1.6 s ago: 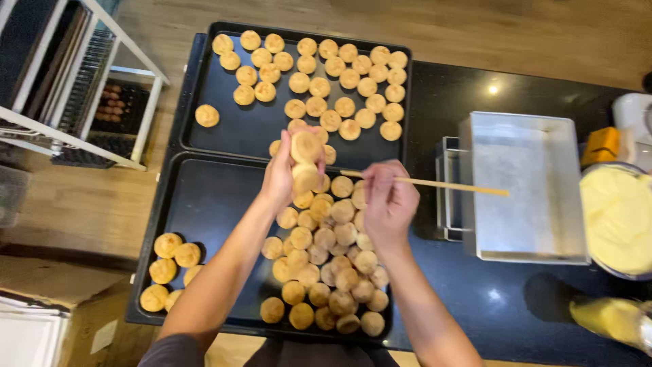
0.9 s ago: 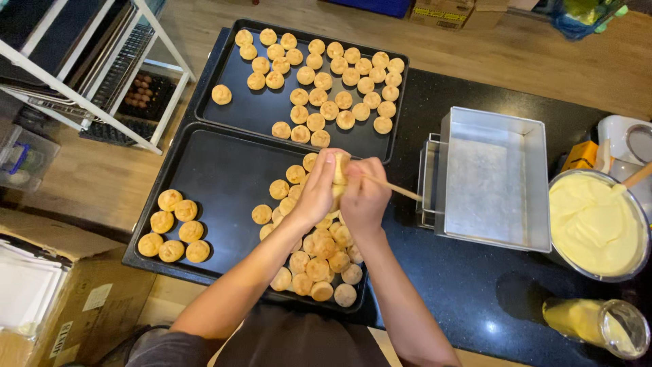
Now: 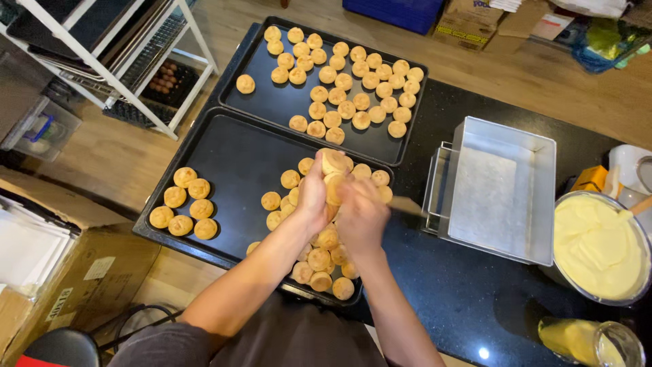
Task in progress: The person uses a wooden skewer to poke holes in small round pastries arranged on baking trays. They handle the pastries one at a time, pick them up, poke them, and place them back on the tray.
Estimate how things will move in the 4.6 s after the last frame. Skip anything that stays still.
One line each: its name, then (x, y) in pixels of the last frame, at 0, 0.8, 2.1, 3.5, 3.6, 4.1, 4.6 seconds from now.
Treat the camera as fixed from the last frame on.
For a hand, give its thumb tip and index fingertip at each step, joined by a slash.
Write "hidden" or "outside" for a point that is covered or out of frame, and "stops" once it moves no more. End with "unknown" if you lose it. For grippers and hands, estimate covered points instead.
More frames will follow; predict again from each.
wooden skewer: (387, 201) (370, 212) (387, 179) (438, 160) (447, 165) (456, 193) (445, 201)
small round pastry: (298, 123) (298, 123) hidden (375, 148) (378, 155) (401, 174) (394, 174)
small round pastry: (316, 129) (316, 129) hidden (363, 179) (367, 185) hidden hidden
left hand: (317, 154)/(342, 156) (311, 159)/(321, 159) (324, 135)/(328, 124) (364, 126)/(388, 132) (369, 134)/(393, 142) (407, 164)/(416, 167) (410, 176)/(417, 178)
right hand: (354, 189)/(349, 193) (344, 192)/(339, 196) (355, 173)/(344, 182) (404, 134)/(394, 142) (410, 142)/(398, 150) (421, 169)/(409, 178) (434, 180)/(420, 186)

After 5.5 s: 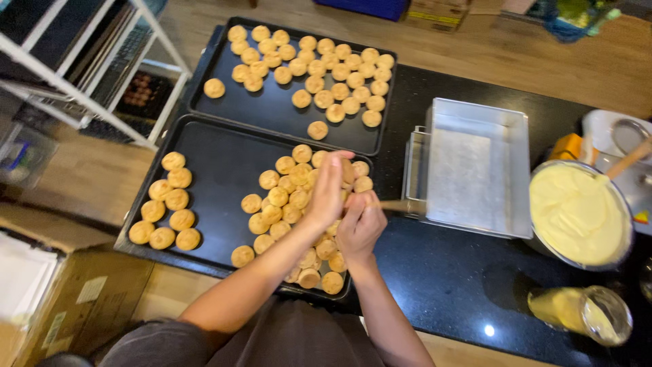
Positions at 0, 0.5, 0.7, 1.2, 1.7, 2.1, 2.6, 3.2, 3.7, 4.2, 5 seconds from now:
wooden skewer: (389, 205) (366, 212) (353, 197) (327, 186) (403, 186) (417, 203) (389, 148) (414, 191) (442, 193) (443, 208) (414, 220)
small round pastry: (347, 171) (333, 185) (309, 186) hidden hidden hidden hidden hidden hidden hidden hidden
small round pastry: (318, 131) (318, 131) (318, 131) (318, 131) (321, 142) (324, 153) (329, 173) (353, 197) (357, 211) (355, 208) (350, 208)
small round pastry: (335, 113) (335, 113) (335, 113) (335, 113) (335, 113) (337, 109) (342, 143) (368, 169) (374, 186) (372, 186) (358, 182)
left hand: (333, 160)/(350, 157) (319, 174)/(333, 173) (292, 178)/(305, 173) (245, 213)/(230, 208) (337, 137)/(335, 105) (351, 112)/(344, 100) (330, 126)/(356, 129) (358, 156)/(378, 157) (366, 174)/(386, 176) (363, 172)/(381, 174) (350, 173)/(365, 169)
right hand: (358, 194)/(352, 204) (340, 206)/(335, 214) (332, 197)/(319, 210) (306, 187)/(297, 202) (376, 180)/(361, 192) (398, 194)/(381, 203) (357, 134)/(350, 142) (393, 174)/(379, 180) (419, 180)/(397, 188) (411, 189)/(399, 195) (381, 204)/(365, 215)

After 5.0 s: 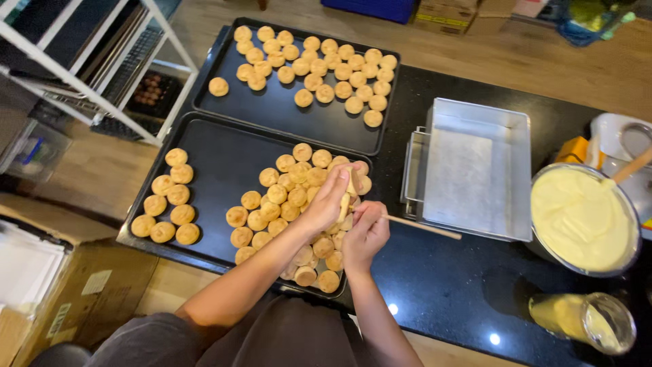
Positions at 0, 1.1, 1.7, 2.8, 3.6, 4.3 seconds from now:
wooden skewer: (405, 221) (349, 148) (363, 160) (406, 159) (394, 196) (370, 186)
small round pastry: (246, 72) (246, 72) hidden (353, 165) (349, 164) (320, 158)
small round pastry: (257, 82) (257, 82) hidden hidden (340, 193) (326, 181)
left hand: (343, 172)/(360, 168) (254, 104)/(234, 82) (263, 89)/(254, 80) (345, 154)/(360, 158) (334, 149)/(356, 149) (310, 148)/(320, 146)
right hand: (373, 205)/(357, 215) (333, 145)/(320, 158) (347, 155)/(334, 166) (381, 152)/(362, 167) (359, 184)/(351, 192) (351, 178)/(337, 189)

